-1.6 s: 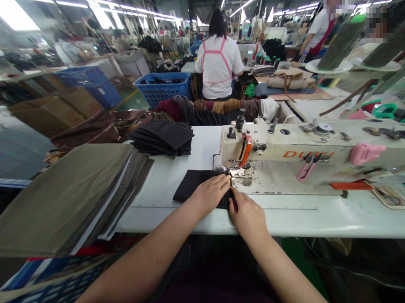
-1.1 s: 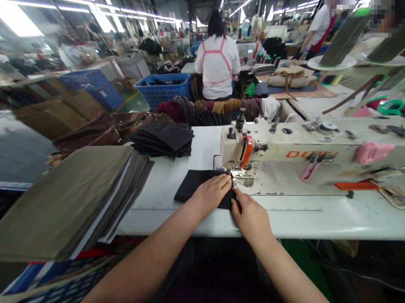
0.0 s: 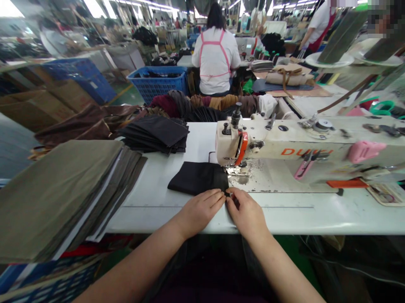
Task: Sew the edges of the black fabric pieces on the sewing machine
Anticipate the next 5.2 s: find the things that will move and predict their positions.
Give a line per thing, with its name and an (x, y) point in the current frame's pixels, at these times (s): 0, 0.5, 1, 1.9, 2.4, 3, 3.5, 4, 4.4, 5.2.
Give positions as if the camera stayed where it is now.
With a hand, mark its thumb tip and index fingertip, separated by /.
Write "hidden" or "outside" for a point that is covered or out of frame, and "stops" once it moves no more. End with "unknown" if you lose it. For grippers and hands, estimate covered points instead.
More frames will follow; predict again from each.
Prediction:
folded black fabric piece: (199, 178) (199, 172) (199, 160) (198, 154) (195, 159) (203, 197) (202, 196) (203, 196) (203, 196) (194, 193)
left hand: (218, 207)/(226, 199) (214, 197)/(224, 190) (214, 184)/(224, 176) (214, 168)/(221, 164) (203, 165)/(210, 157) (192, 186)/(187, 188) (189, 198)/(190, 180) (191, 202)/(188, 178) (175, 188)/(174, 172) (197, 194)/(204, 178)
right hand: (231, 198)/(227, 192) (231, 197)/(226, 188) (231, 191)/(228, 177) (232, 191)/(229, 176) (233, 191)/(230, 177) (242, 189)/(240, 186) (226, 207)/(232, 212) (227, 208)/(232, 213) (228, 208)/(233, 204) (232, 207)/(224, 196)

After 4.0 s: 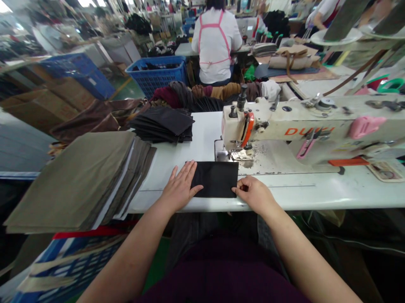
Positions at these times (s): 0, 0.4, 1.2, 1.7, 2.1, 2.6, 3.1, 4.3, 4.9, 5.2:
folded black fabric piece: (211, 179) (212, 179) (204, 176) (206, 181) (207, 181) (208, 177) (208, 176) (209, 167) (208, 152) (207, 147)
left hand: (200, 185)/(196, 164) (186, 172)/(184, 158) (206, 177)/(212, 162) (223, 180)/(231, 169) (225, 178)/(233, 168) (227, 174)/(233, 164) (227, 172)/(234, 162) (227, 184)/(233, 178) (222, 171)/(230, 164) (223, 165)/(231, 159)
right hand: (234, 189)/(239, 193) (235, 189)/(240, 185) (239, 187)/(231, 178) (237, 197)/(229, 188) (238, 197)/(229, 188) (240, 193)/(232, 182) (240, 192)/(233, 180) (240, 186)/(234, 172) (241, 182)/(236, 168) (241, 182)/(236, 169)

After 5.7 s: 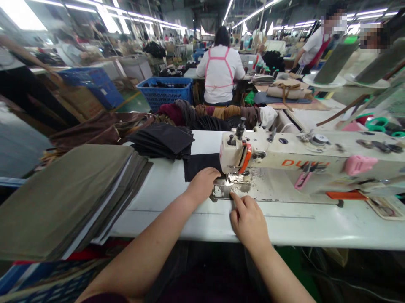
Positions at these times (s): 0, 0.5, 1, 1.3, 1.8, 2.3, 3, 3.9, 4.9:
folded black fabric piece: (204, 167) (205, 167) (191, 174) (166, 131) (166, 136) stops
black fabric piece with olive reverse side: (68, 199) (68, 199) (68, 199) (68, 199) (68, 199) (65, 192) (71, 188) (198, 209) (200, 205)
left hand: (213, 178)/(221, 176) (192, 177)/(186, 176) (168, 179)/(165, 171) (141, 133)/(137, 119) (115, 177)/(104, 168) (72, 210)/(71, 214) (102, 204)/(106, 204) (168, 217)/(173, 217) (210, 190)/(207, 190)
right hand: (237, 208)/(233, 193) (237, 208)/(233, 193) (236, 208)/(233, 193) (236, 208)/(233, 193) (235, 208)/(233, 193) (234, 208)/(232, 193) (209, 218)/(205, 198) (225, 220)/(223, 224) (227, 216)/(229, 200)

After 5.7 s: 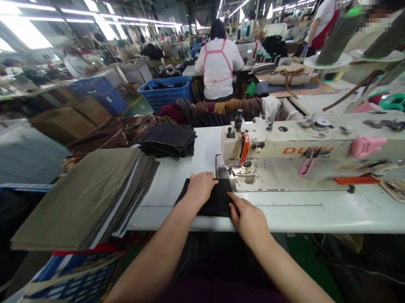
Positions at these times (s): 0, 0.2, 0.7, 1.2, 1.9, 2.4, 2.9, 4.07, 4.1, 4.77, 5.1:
black fabric piece with olive reverse side: (205, 197) (204, 197) (203, 197) (205, 188) (206, 185) (206, 184) (207, 177) (205, 159) stops
left hand: (216, 181)/(212, 182) (215, 181)/(215, 178) (220, 197)/(231, 188) (225, 190)/(234, 182) (226, 186)/(234, 179) (225, 186)/(233, 179) (225, 197)/(233, 190) (222, 179)/(230, 172) (222, 179)/(230, 172) (215, 171)/(222, 163) (204, 169)/(215, 160)
right hand: (233, 205)/(229, 193) (233, 205)/(228, 193) (235, 206)/(233, 195) (236, 199)/(234, 188) (236, 197)/(235, 186) (237, 198)/(235, 188) (236, 195)/(234, 186) (238, 191)/(235, 177) stops

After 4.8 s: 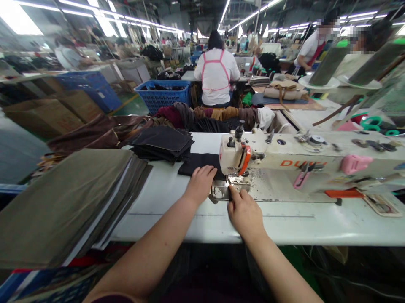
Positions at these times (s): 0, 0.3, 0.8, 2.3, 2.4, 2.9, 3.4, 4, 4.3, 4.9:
black fabric piece with olive reverse side: (202, 166) (203, 166) (190, 198) (205, 208) (206, 208) (205, 208) (204, 207) (204, 204) stops
left hand: (211, 178)/(218, 170) (200, 176)/(212, 167) (196, 195)/(197, 191) (195, 209)/(189, 186) (195, 209)/(190, 186) (197, 208)/(194, 188) (225, 209)/(233, 197) (227, 203)/(233, 191) (226, 202)/(231, 188) (225, 199)/(231, 187)
right hand: (234, 201)/(232, 186) (235, 201)/(232, 187) (235, 200)/(233, 187) (229, 218)/(236, 224) (229, 218)/(235, 224) (229, 220)/(234, 221) (231, 220)/(237, 214) (233, 213)/(239, 208) (234, 211)/(238, 208) (234, 209)/(238, 207)

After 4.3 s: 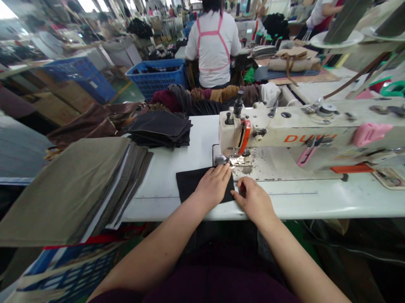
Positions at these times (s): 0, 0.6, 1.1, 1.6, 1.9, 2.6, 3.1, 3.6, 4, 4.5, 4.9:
black fabric piece with olive reverse side: (205, 185) (206, 183) (205, 182) (206, 182) (206, 179) (205, 170) (204, 158) (204, 154) (205, 153) (205, 153) (200, 152)
left hand: (227, 183)/(232, 170) (226, 180)/(232, 169) (227, 180)/(231, 168) (226, 179)/(232, 167) (225, 182)/(230, 175) (221, 189)/(230, 182) (219, 175)/(229, 168) (219, 168)/(229, 163) (207, 163)/(215, 157) (191, 160)/(187, 160) (187, 166)/(192, 159)
right hand: (235, 192)/(239, 188) (235, 189)/(239, 187) (235, 189)/(237, 183) (236, 189)/(233, 179) (235, 187)/(233, 177) stops

